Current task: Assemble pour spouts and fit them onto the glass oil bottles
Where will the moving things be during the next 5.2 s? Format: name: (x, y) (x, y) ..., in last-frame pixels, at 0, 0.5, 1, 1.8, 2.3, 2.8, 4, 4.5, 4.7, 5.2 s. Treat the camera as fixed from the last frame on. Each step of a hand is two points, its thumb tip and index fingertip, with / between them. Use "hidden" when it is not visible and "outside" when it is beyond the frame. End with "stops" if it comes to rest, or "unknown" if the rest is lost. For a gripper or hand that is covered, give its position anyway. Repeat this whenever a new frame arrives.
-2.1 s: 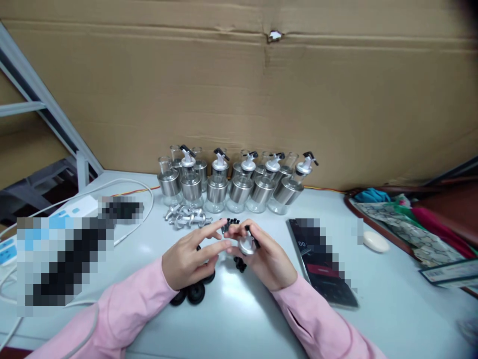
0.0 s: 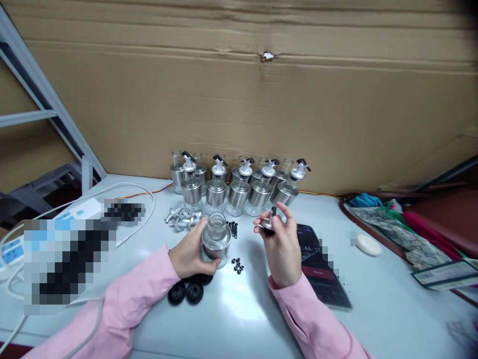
silver pour spout with black lever and stopper: (269, 221) (231, 205) (220, 212) (179, 201) (136, 161) hidden (167, 159) stops
glass oil bottle with steel sleeve: (216, 241) (217, 240) (216, 241) (200, 225) (152, 188) hidden (172, 188) stops
silver pour spout body: hidden hidden hidden hidden hidden hidden hidden hidden (193, 219) (214, 233)
round black stopper: (152, 254) (152, 254) (152, 254) (152, 254) (152, 254) (152, 254) (153, 259) (164, 271) (164, 271) hidden
left hand: (216, 258)/(220, 231) (216, 262)/(221, 228) (217, 262)/(222, 227) (208, 245)/(211, 219) (163, 192)/(148, 178) unknown
right hand: (274, 216)/(279, 205) (241, 203)/(240, 188) (226, 215)/(216, 185) (259, 223)/(266, 199) (268, 216)/(261, 202) (268, 220)/(259, 207) (154, 260)/(157, 255) (181, 260)/(178, 251) (217, 237)/(215, 231) (233, 236)/(229, 229)

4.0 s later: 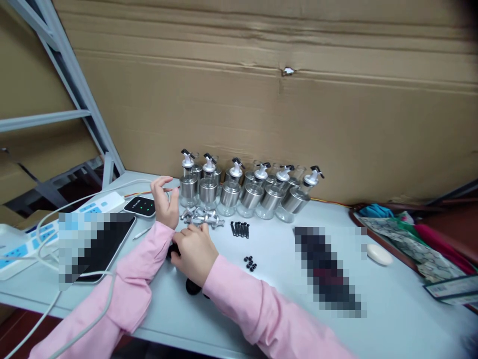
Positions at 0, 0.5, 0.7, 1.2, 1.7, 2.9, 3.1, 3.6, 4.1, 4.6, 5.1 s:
silver pour spout body: hidden hidden (208, 217) (233, 229) (237, 237) (238, 241) (234, 236) (235, 238) (238, 242) stops
round black stopper: (173, 250) (185, 261) stops
small black spout cap: hidden hidden hidden hidden hidden hidden hidden (245, 245) (249, 233) stops
left hand: (177, 189)/(173, 180) (214, 227)/(222, 212) (213, 229)/(220, 215) (231, 234)/(232, 220) (234, 242)/(235, 231) (234, 252)/(238, 242) (232, 248)/(234, 239) (232, 250)/(235, 239) (234, 253)/(239, 242) stops
right hand: (173, 251)/(176, 248) (201, 252)/(197, 244) (233, 234)/(232, 228) (251, 233)/(247, 227) (248, 235)/(245, 234) (245, 239)/(243, 238) (246, 257)/(248, 254) (247, 249)/(244, 248) (251, 235)/(249, 233) (253, 236)/(254, 231) (250, 239)/(255, 233)

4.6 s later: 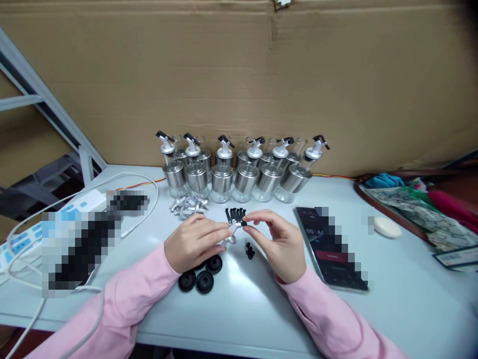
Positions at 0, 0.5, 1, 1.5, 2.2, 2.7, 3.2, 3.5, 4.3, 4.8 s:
silver pour spout body: (231, 234) (232, 236) (233, 233) (234, 232) (241, 230) (243, 235) (245, 236) (249, 231) (236, 227) (236, 230)
round black stopper: (170, 262) (170, 262) (170, 262) (170, 262) (170, 262) (202, 228) (226, 230) (229, 235) stops
small black spout cap: (243, 223) (243, 225) (245, 223) (244, 224) (252, 218) (254, 222) (255, 224) (258, 220) hidden hidden
left hand: (225, 247)/(232, 234) (226, 248)/(233, 236) (224, 245)/(233, 232) (223, 243)/(232, 231) (195, 237)/(189, 237) (203, 232)/(201, 228) (219, 240)/(225, 234) (219, 241)/(227, 240) (220, 242)/(225, 241) (220, 243)/(225, 233)
right hand: (246, 226)/(246, 221) (243, 229)/(248, 222) (247, 221)/(245, 214) (246, 221)/(234, 219) (254, 218)/(244, 218) (254, 221)/(245, 223) (255, 222)/(246, 224) (257, 216)/(248, 221) (254, 218)/(244, 218) (254, 221)/(243, 220)

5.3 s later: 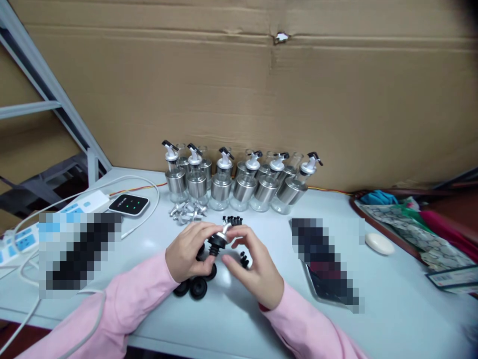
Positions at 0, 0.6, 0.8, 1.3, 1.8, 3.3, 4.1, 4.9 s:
silver pour spout body: (222, 235) (220, 239) (221, 240) (221, 241) (223, 242) (223, 239) (220, 244) (221, 245)
round black stopper: (216, 243) (218, 249) (220, 250) (220, 251) (221, 252) (222, 248) (219, 254) (219, 256)
left hand: (213, 252)/(225, 231) (216, 257)/(225, 238) (217, 258)/(225, 239) (218, 261)/(225, 241) (222, 259)/(227, 244) (214, 254)/(222, 237) (213, 260)/(212, 256) (214, 257)/(216, 250)
right hand: (226, 253)/(228, 238) (227, 264)/(222, 242) (226, 265)/(221, 243) (230, 265)/(221, 241) (232, 264)/(222, 244) (229, 257)/(229, 243) (228, 266)/(219, 246) (229, 262)/(225, 252)

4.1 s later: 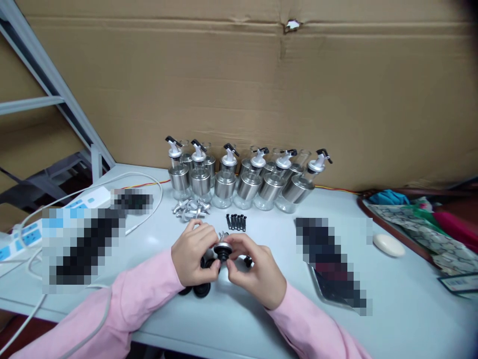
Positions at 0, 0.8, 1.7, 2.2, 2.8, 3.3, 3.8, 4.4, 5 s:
silver pour spout body: (223, 242) (225, 244) (216, 236) (216, 241) (215, 245) (217, 245) (220, 245) (221, 248) (222, 249)
round black stopper: (223, 252) (223, 255) (210, 244) (209, 248) (209, 251) (210, 253) stops
black spout lever: (244, 222) (244, 222) (249, 230) (254, 232) (233, 232) (232, 234) (232, 237) stops
left hand: (216, 259)/(216, 254) (218, 256)/(220, 248) (209, 247)/(220, 226) (209, 251)/(227, 228) (207, 257)/(226, 224) (208, 254)/(229, 223) (214, 254)/(233, 231) (214, 255)/(233, 231) (211, 257)/(236, 235)
right hand: (232, 265)/(223, 245) (232, 261)/(228, 251) (253, 236)/(250, 238) (259, 236)/(260, 243) (238, 241)/(240, 244) (233, 245)/(238, 249) (231, 247)/(234, 241) (231, 247)/(231, 239) (230, 249)/(228, 244)

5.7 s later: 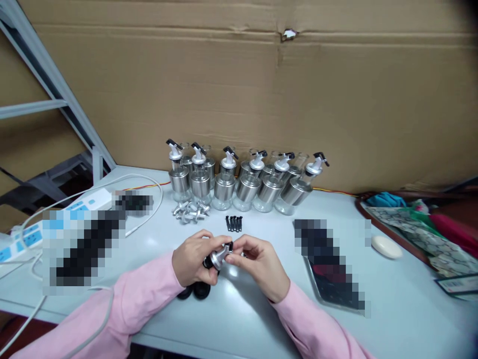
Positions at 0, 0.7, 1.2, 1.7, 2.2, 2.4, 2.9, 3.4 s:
silver pour spout body: (219, 256) (238, 235) (240, 233) (247, 227) (255, 224) (242, 222) (221, 183) (214, 178)
round black stopper: (209, 261) (228, 235) (231, 234) (240, 229) (247, 225) (234, 225) (211, 187) (205, 183)
black spout lever: (230, 246) (249, 227) (250, 225) (259, 220) (268, 215) (254, 210) (241, 164) (229, 168)
glass oil bottle with steel sleeve: (187, 166) (187, 166) (187, 166) (167, 160) (125, 140) (144, 167) (158, 212) (164, 211)
left hand: (211, 264)/(233, 241) (192, 214)/(188, 195) (154, 139)/(184, 156) (155, 138)/(177, 146) (126, 119)/(102, 100) (168, 140)/(153, 101) (194, 199)/(217, 178) (201, 205)/(224, 188)
right hand: (224, 259)/(231, 255) (245, 234)/(252, 242) (248, 230)/(253, 240) (256, 227)/(260, 234) (263, 222)/(263, 224) (251, 216)/(251, 215) (237, 167)/(235, 151) (224, 174)/(229, 167)

